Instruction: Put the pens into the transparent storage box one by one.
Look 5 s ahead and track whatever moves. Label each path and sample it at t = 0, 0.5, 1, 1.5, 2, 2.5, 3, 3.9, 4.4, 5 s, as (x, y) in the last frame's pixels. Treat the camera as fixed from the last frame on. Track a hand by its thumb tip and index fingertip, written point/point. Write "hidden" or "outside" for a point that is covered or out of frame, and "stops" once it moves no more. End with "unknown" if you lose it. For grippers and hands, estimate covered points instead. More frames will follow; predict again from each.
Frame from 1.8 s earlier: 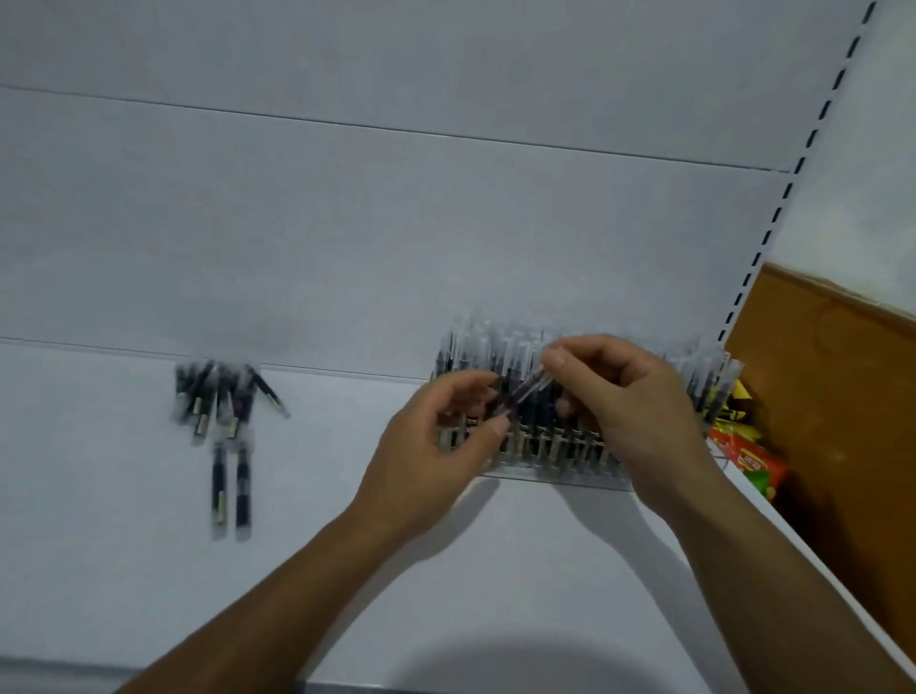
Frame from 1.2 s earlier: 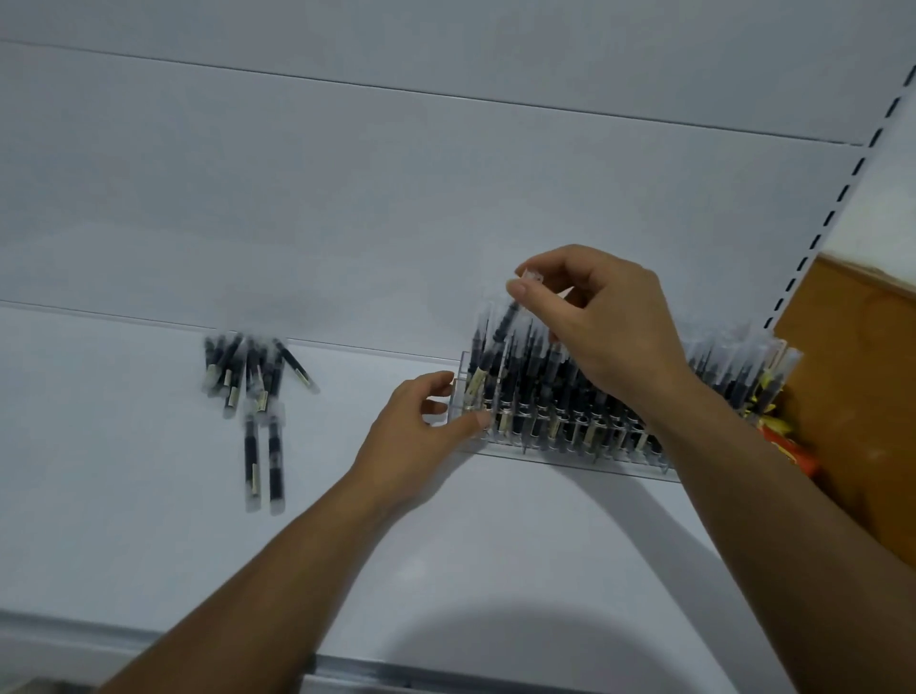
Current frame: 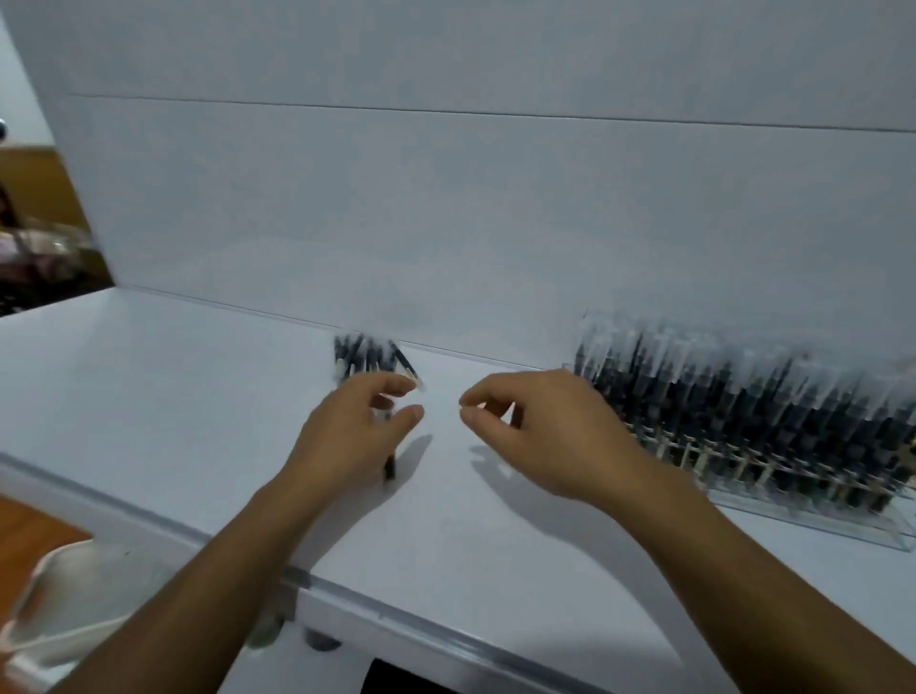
black pen with clear cap: (389, 461) (409, 444) (423, 419) (426, 410) (430, 391) (586, 359) (637, 363) hidden hidden hidden
black pen with clear cap: (372, 439) (370, 432) (312, 405) (326, 364) (341, 323) (473, 370) (523, 399) (528, 404) (551, 411) (549, 411)
black pen with clear cap: hidden hidden hidden (346, 350) (359, 325) (494, 360) (554, 397) (561, 401) (580, 414) (634, 383)
left hand: (421, 406)/(417, 384) (385, 427)/(364, 401) (324, 386)/(340, 384) (361, 352)/(342, 352) (352, 326)/(358, 332) (487, 367)/(500, 361) (547, 410)/(559, 397) (550, 412)/(562, 402) (568, 424)/(579, 419) (556, 411)/(577, 410)
right hand: (461, 405)/(454, 403) (387, 463)/(409, 471) (423, 430)/(421, 421) (425, 426)/(423, 420) (428, 418)/(428, 410) (571, 384)/(579, 386) (615, 371)/(634, 389) (600, 404)/(600, 412) (587, 385)/(594, 404) (636, 342)/(650, 355)

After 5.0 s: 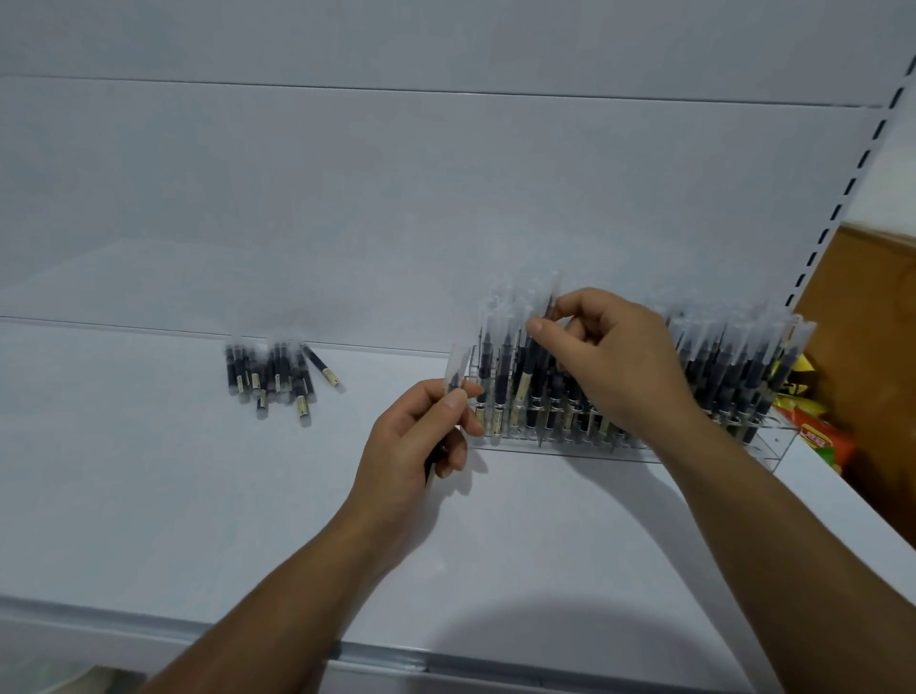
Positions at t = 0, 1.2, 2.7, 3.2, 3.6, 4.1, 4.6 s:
black pen with clear cap: (451, 398) (466, 409) hidden hidden hidden hidden hidden
bunch of black pens: (270, 373) (270, 373) (270, 373) (276, 364) (304, 374) (346, 444) (328, 446)
left hand: (458, 397)/(481, 393) (489, 422)/(500, 423) (424, 394)/(418, 355) (277, 363)/(267, 343) (292, 377)/(295, 355) (334, 442)/(350, 399) (287, 418)/(278, 401)
right hand: (530, 318)/(544, 329) (471, 388)/(477, 392) (459, 389)/(460, 393) (289, 370)/(294, 361) (301, 388)/(308, 363) (334, 471)/(357, 461) (350, 484)/(376, 500)

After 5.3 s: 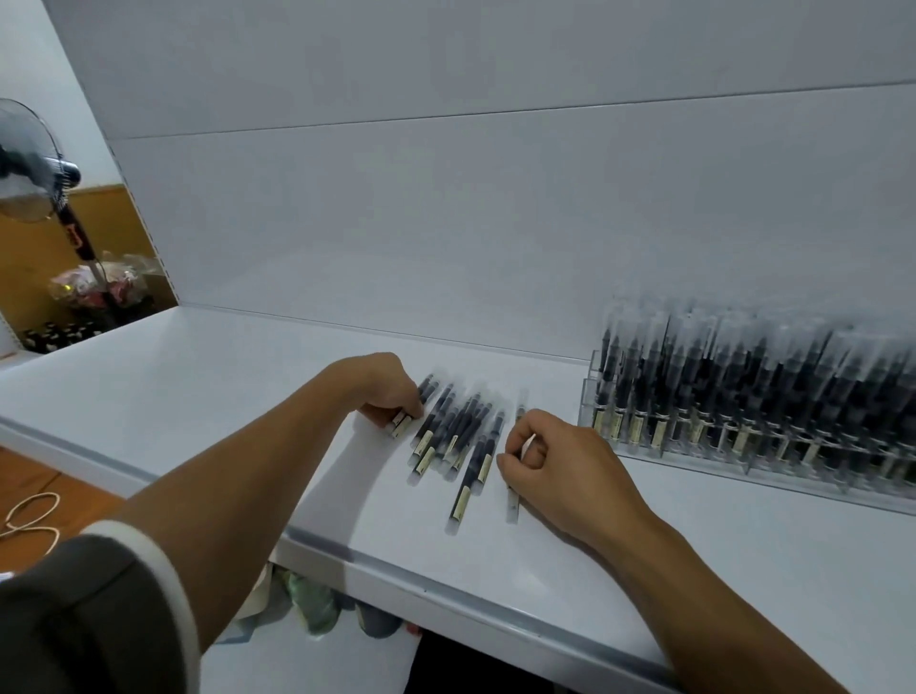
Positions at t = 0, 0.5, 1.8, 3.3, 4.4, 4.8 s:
black pen with clear cap: (517, 455) (564, 416) (691, 392) hidden hidden hidden
black pen with clear cap: (415, 402) (478, 358) (637, 421) (730, 380) hidden hidden
black pen with clear cap: hidden (465, 348) (623, 416) (633, 410) (722, 391) (773, 367)
left hand: (421, 409)/(402, 408) (477, 369)/(480, 374) (640, 450)/(639, 440) (637, 448)/(637, 437) (663, 460)/(644, 399) (665, 472)/(612, 381)
right hand: (502, 451)/(512, 457) (556, 432)/(560, 426) (685, 383)/(707, 396) (733, 352)/(748, 371) (744, 365)/(749, 387) (782, 334)/(801, 354)

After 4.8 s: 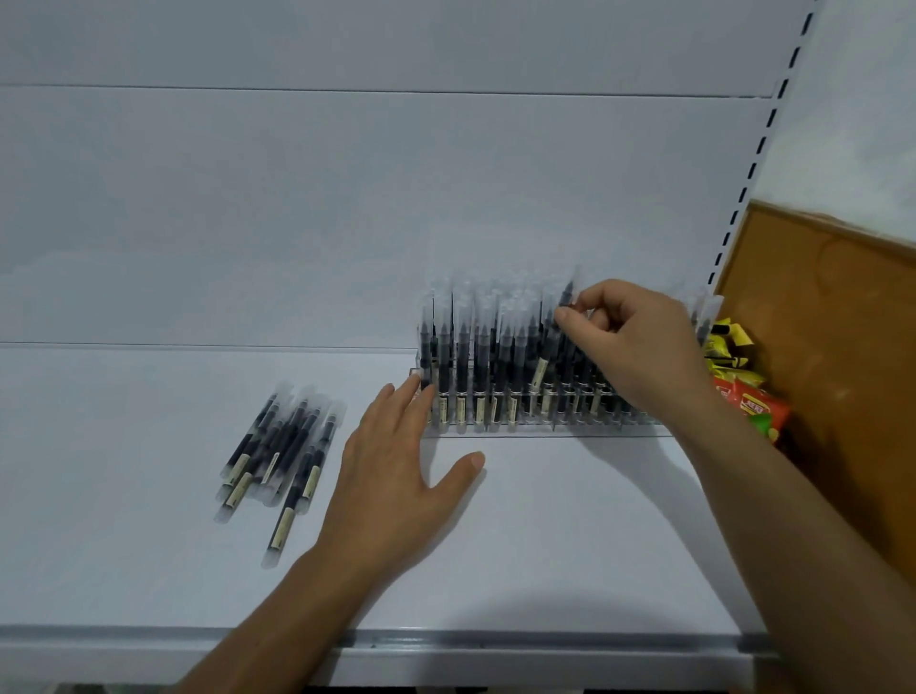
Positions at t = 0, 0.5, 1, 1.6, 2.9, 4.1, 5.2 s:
black pen with clear cap: (554, 336) (549, 372) hidden hidden hidden hidden hidden
black pen with clear cap: hidden hidden hidden (319, 455) (367, 461) (594, 320) (555, 372)
black pen with clear cap: hidden hidden hidden hidden (278, 382) (539, 405) (537, 403)
black pen with clear cap: hidden hidden hidden hidden (263, 363) (525, 405) (523, 402)
left hand: (479, 447)/(429, 368) (475, 450)/(432, 370) (381, 408)/(378, 370) (266, 431)/(244, 440) (279, 369)/(284, 379) (535, 445)/(546, 431) (534, 443)/(542, 428)
right hand: (558, 307)/(571, 323) (535, 350)/(552, 371) (409, 446)/(431, 464) (304, 442)/(346, 464) (378, 462)/(398, 487) (589, 323)/(596, 324) (553, 366)/(560, 377)

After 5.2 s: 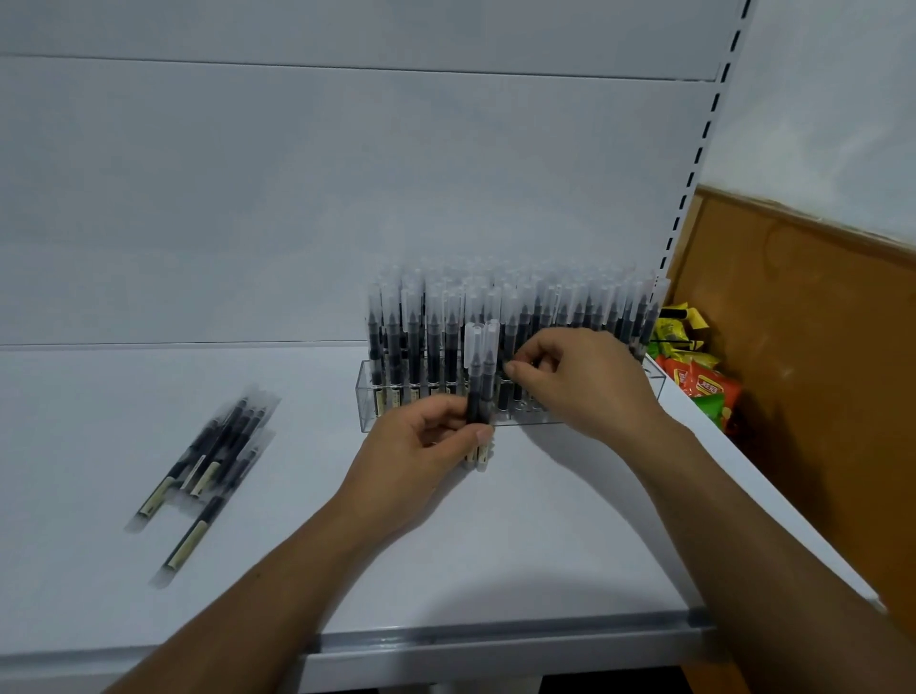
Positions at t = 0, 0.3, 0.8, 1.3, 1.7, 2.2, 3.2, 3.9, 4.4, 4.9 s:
black pen with clear cap: (488, 392) (489, 393) (555, 309) (527, 356) (526, 367) hidden hidden hidden hidden hidden
black pen with clear cap: (474, 392) (475, 393) (475, 391) (474, 392) (474, 393) (477, 394) (560, 317) (543, 363) hidden hidden
left hand: (485, 433)/(493, 417) (485, 432)/(496, 414) (485, 432)/(493, 418) (488, 430)/(496, 418) (489, 428)/(497, 415) (491, 429)/(502, 414) (466, 437)/(461, 385) (464, 435)/(461, 383) (421, 403)/(428, 365) (162, 427)/(163, 408)
right hand: (506, 354)/(514, 365) (489, 394)/(489, 387) (557, 296)/(555, 304) (525, 332)/(531, 342) (523, 347)/(531, 358) (474, 397)/(476, 399) (564, 294)/(568, 309) (540, 344)/(556, 363) (506, 385)/(511, 400) (248, 448)/(295, 467)

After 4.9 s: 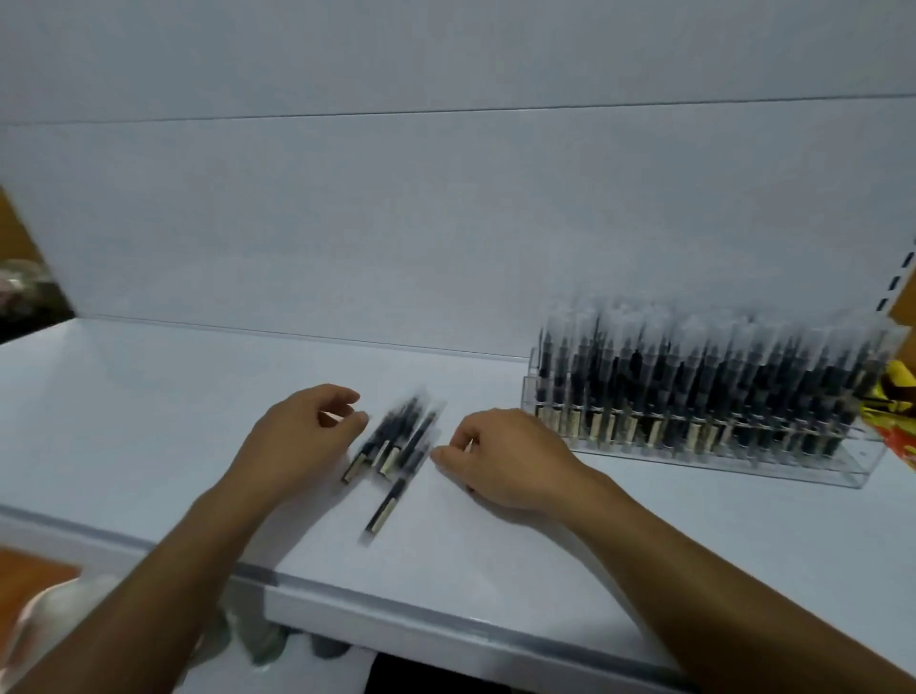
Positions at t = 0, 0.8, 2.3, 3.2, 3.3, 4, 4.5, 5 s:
black pen with clear cap: (396, 491) (431, 498) (741, 436) (778, 373) (761, 396) hidden hidden hidden
black pen with clear cap: hidden (376, 432) (634, 402) (708, 414) (708, 415) (714, 415) (820, 366) (776, 397)
black pen with clear cap: hidden (364, 425) (627, 381) (691, 403) stops
left hand: (363, 411)/(362, 395) (387, 435)/(362, 436) (638, 401)/(658, 416) (709, 415)/(730, 436) (709, 417)/(732, 439) (716, 417)/(734, 440) (703, 409)/(729, 437) (708, 411)/(731, 441)
right hand: (430, 440)/(461, 465) (427, 457)/(472, 470) (729, 415)/(736, 422) (766, 359)/(776, 361) (749, 369)/(765, 376) (733, 403)/(719, 415) (898, 318)/(879, 328) (774, 362)/(786, 373)

